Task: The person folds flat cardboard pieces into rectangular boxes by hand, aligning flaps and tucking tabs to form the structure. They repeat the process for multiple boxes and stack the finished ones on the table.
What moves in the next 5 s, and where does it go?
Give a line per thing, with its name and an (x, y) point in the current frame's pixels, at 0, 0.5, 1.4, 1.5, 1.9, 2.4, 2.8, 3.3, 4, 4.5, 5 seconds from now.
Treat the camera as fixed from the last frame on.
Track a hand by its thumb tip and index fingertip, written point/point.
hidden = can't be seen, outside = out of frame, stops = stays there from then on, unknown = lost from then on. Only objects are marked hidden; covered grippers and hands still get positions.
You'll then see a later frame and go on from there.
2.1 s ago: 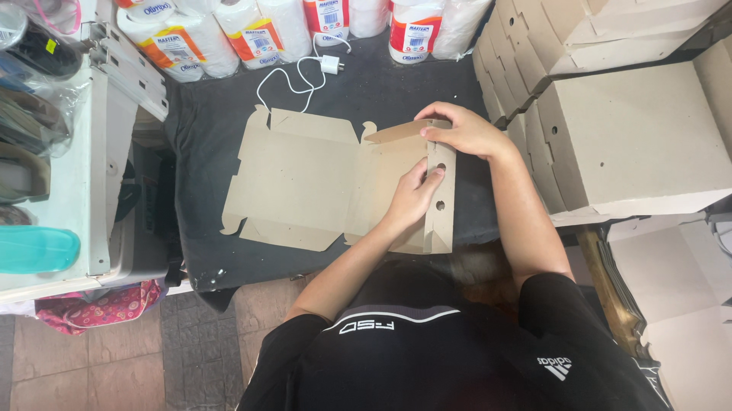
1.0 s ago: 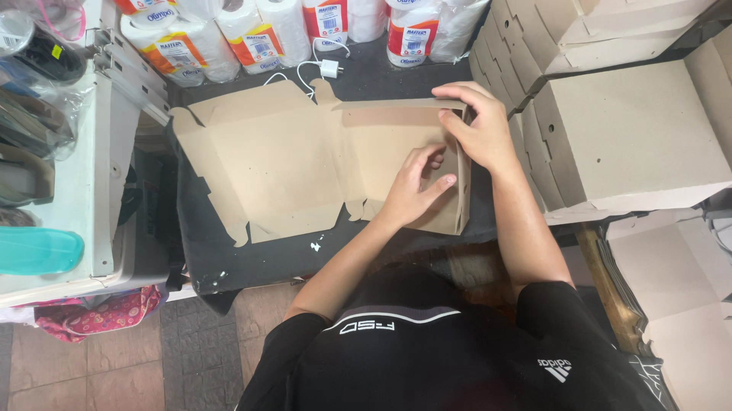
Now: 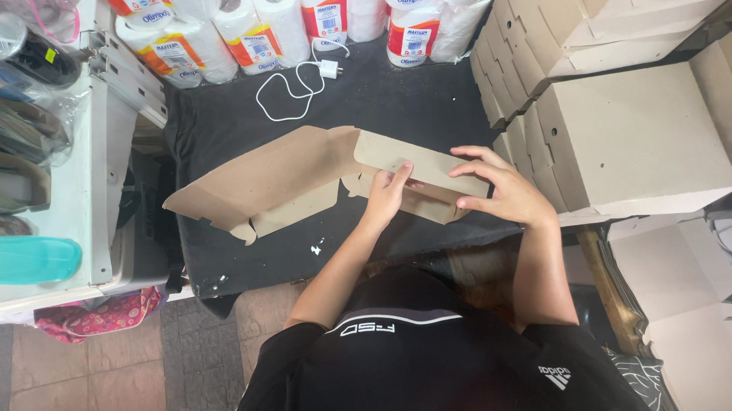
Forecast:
left hand: (413, 162)/(426, 181) (405, 165)/(413, 185) (307, 147)/(309, 132) (311, 142)/(315, 128) (327, 137)/(337, 127) (344, 138)/(344, 136) (335, 149)/(339, 122) (336, 154)/(348, 144) (350, 153)/(350, 153) (353, 149)/(352, 149) (349, 147)/(350, 145)
right hand: (452, 203)/(451, 172) (397, 184)/(393, 152) (390, 180)/(387, 150) (390, 181)/(386, 150) (390, 182)/(387, 152) (392, 177)/(389, 151) (397, 174)/(391, 151) (399, 173)/(389, 154) (396, 171)/(385, 144) (392, 147)/(389, 134) (386, 163)/(386, 124)

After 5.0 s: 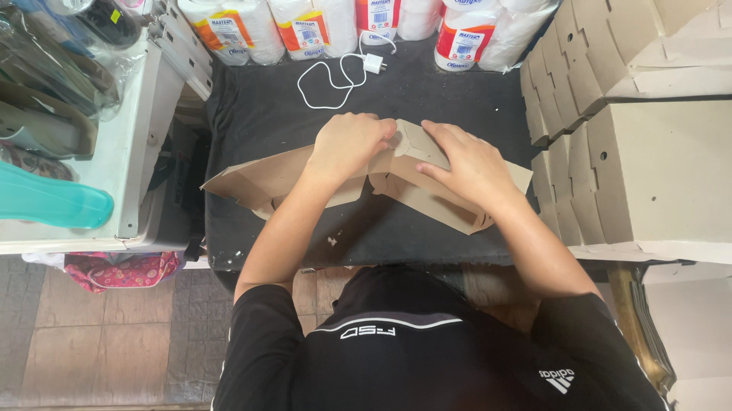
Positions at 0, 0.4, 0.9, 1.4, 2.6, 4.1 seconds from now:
brown cardboard box: (375, 167) (375, 165) (381, 167) (379, 166) (377, 160) (377, 137)
left hand: (382, 143)/(383, 141) (382, 140)/(385, 133) (382, 144)/(390, 132) (392, 142)/(381, 131) (391, 129)/(377, 123) (388, 170)/(385, 155)
right hand: (417, 164)/(424, 124) (436, 163)/(442, 128) (437, 166)/(444, 132) (435, 163)/(443, 131) (457, 165)/(463, 127) (487, 187)/(510, 149)

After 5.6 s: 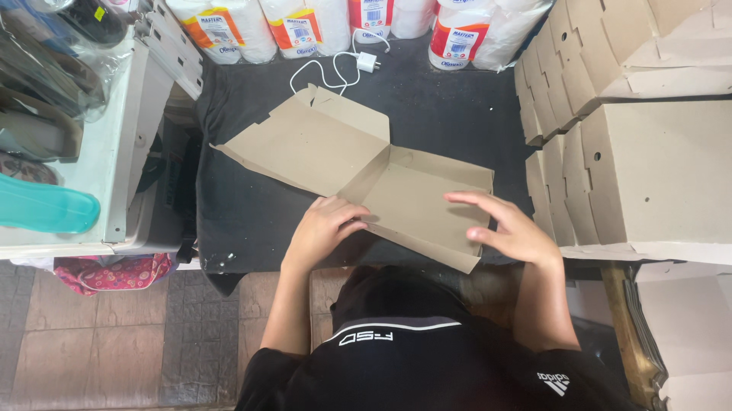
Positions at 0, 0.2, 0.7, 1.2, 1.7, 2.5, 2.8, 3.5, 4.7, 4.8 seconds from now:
left hand: (368, 227)/(369, 213) (359, 228)/(361, 215) (389, 199)/(391, 183) (385, 197)/(375, 175) (393, 214)/(382, 192) (397, 217)/(384, 194) (404, 230)/(385, 194) (404, 226)/(389, 193) (403, 215)/(385, 196) (404, 214)/(386, 195)
right hand: (464, 233)/(447, 197) (454, 276)/(427, 237) (463, 250)/(443, 236) (469, 230)/(449, 222) (451, 201)/(421, 186) (376, 159)/(360, 150) (369, 157)/(352, 146) (370, 156)/(353, 145) (380, 169)/(379, 171) (378, 171)/(378, 171)

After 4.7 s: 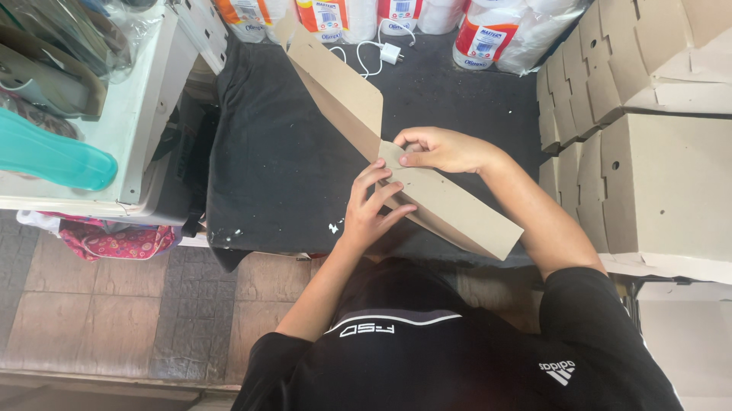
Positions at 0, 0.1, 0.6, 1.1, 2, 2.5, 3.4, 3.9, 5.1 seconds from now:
left hand: (416, 204)/(401, 183) (417, 203)/(402, 182) (418, 203)/(403, 179) (418, 202)/(402, 180) (412, 205)/(396, 152) (405, 200)/(396, 164) (396, 202)/(395, 164) (394, 200)/(395, 165) (390, 194)/(388, 143)
right hand: (398, 157)/(396, 159) (396, 158)/(395, 159) (398, 161)/(387, 151) (406, 151)/(395, 133) (447, 223)/(404, 169) (446, 193)/(404, 164) (443, 184)/(405, 160) (432, 198)/(419, 155) (434, 179)/(413, 142)

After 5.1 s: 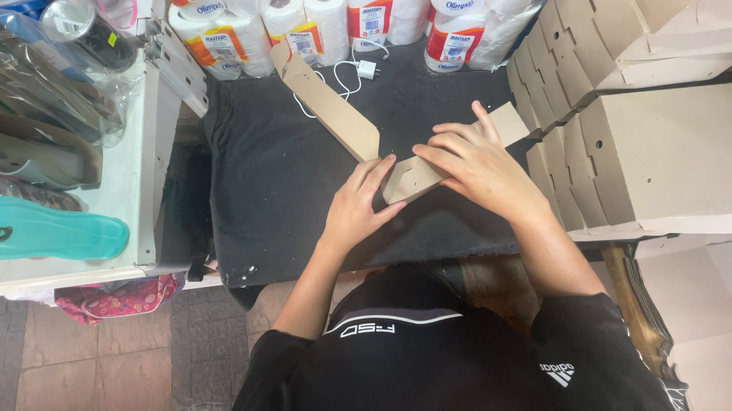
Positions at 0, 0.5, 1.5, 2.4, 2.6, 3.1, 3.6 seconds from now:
brown cardboard box: (391, 169) (385, 166) (440, 188) (371, 170) stops
left hand: (403, 204)/(394, 157) (397, 201)/(376, 163) (381, 236)/(359, 200) (351, 234)/(331, 215) (349, 234)/(330, 216) (344, 224)/(335, 207) (414, 198)/(407, 175)
right hand: (442, 182)/(418, 152) (437, 161)/(440, 128) (483, 189)/(475, 135) (414, 182)/(421, 164) (412, 182)/(418, 166) (422, 180)/(430, 165) (486, 182)/(493, 162)

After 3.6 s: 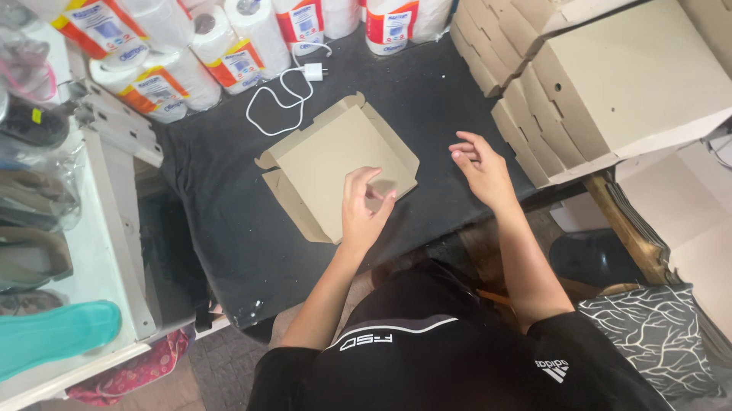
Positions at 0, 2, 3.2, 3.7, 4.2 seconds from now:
folded brown cardboard box: hidden outside (694, 64) stops
left hand: (392, 190)/(379, 169) outside (630, 142)/(667, 142) (649, 156)/(673, 126) (642, 151)/(660, 119)
right hand: (458, 154)/(458, 132) (690, 120)/(694, 100) outside unknown

